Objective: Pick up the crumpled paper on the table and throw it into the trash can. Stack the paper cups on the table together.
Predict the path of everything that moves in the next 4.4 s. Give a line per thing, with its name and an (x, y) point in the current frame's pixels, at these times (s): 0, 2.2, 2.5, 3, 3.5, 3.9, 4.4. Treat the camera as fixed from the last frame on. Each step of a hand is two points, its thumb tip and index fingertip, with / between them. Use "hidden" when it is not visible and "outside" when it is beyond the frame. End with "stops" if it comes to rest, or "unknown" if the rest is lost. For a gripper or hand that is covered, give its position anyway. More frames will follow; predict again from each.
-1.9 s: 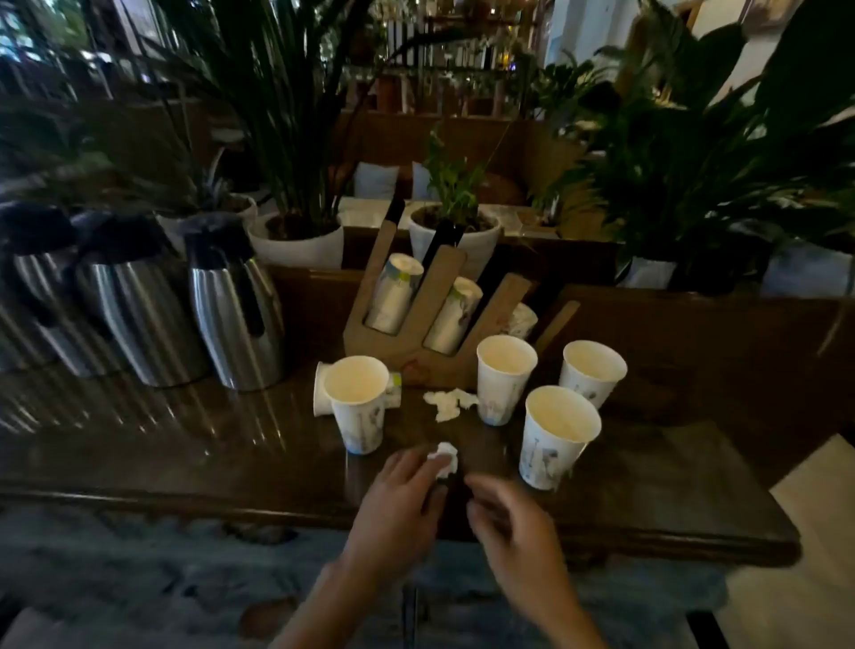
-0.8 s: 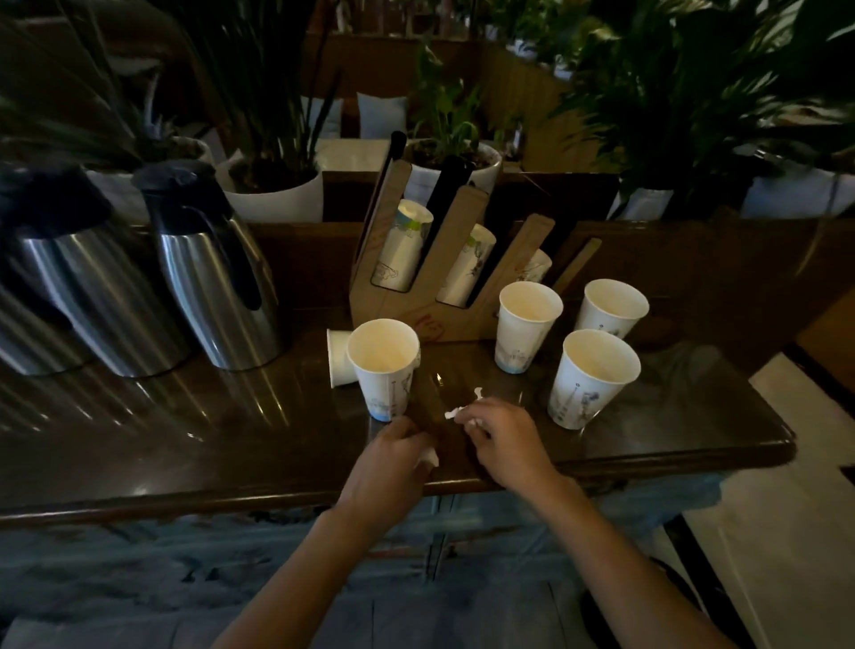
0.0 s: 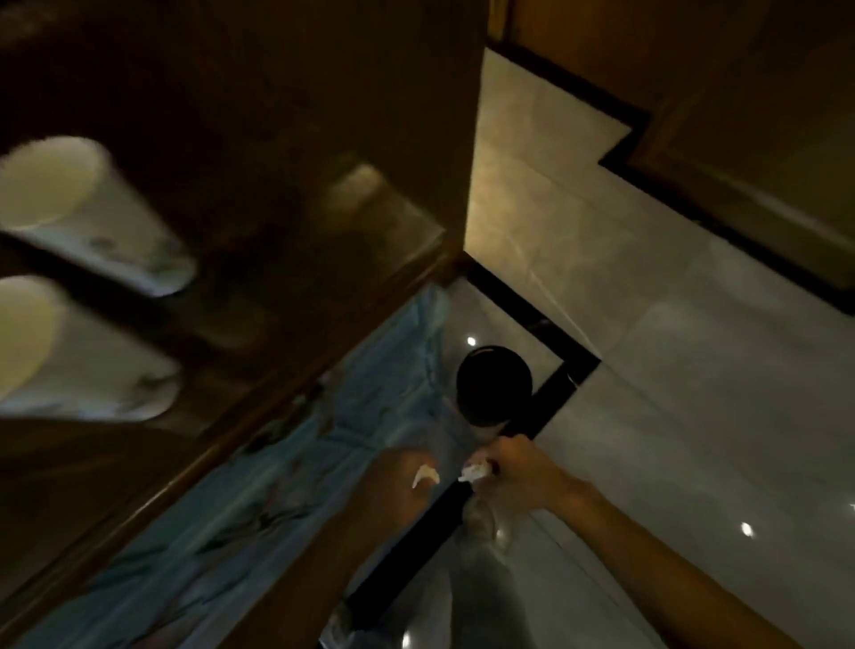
left hand: (433, 474)/(429, 470) outside outside outside outside outside outside
right hand: (480, 486)/(472, 472) (326, 644)/(326, 623) outside outside outside outside outside

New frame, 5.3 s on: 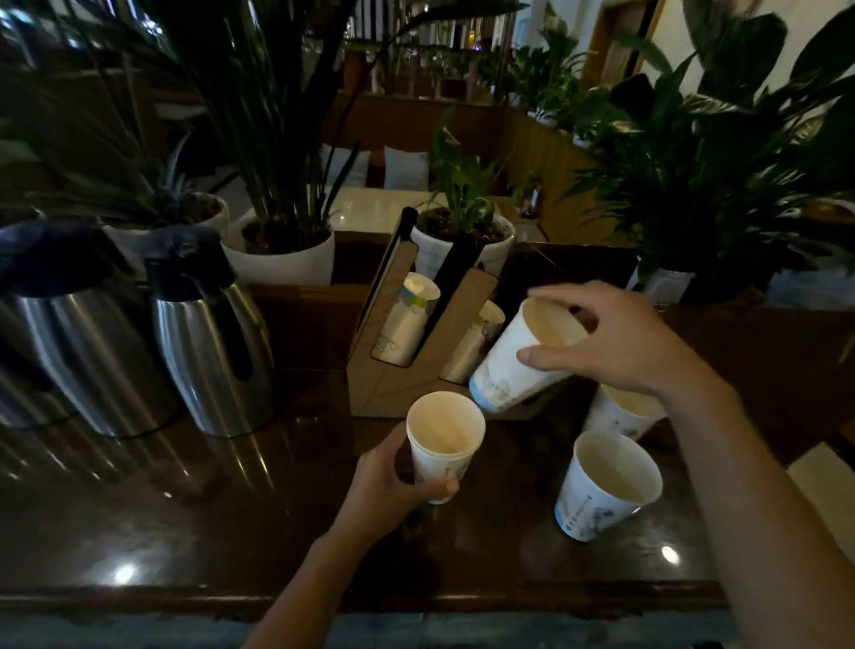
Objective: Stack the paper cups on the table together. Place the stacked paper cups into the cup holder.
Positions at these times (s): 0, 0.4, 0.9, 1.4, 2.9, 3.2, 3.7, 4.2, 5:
white paper cup: (442, 458) (446, 466) (478, 468) (515, 472) (512, 463) (496, 448) (461, 393) (551, 353) (415, 303)
white paper cup: (525, 356) (443, 412) (479, 426) (512, 431) hidden hidden hidden hidden hidden
white paper cup: (605, 484) (605, 484) (605, 484) (622, 380) hidden hidden hidden hidden hidden
white paper cup: (624, 411) (624, 411) (624, 411) (624, 411) (548, 398) (510, 397) hidden hidden hidden
left hand: (455, 490)/(433, 422) (464, 488)/(438, 423) (494, 500)/(470, 424) (530, 502)/(510, 433) (535, 483)/(505, 423) (514, 462)/(487, 406) (524, 459)/(472, 412) (531, 416)/(480, 328) (408, 453)/(387, 420)
right hand: (521, 356)/(524, 290) (415, 435)/(429, 371) (567, 444)/(567, 388) (639, 363)/(626, 293) (521, 419)/(497, 357) (492, 439)/(474, 374) (504, 437)/(519, 437) (544, 358)/(590, 316) (416, 261)/(435, 271)

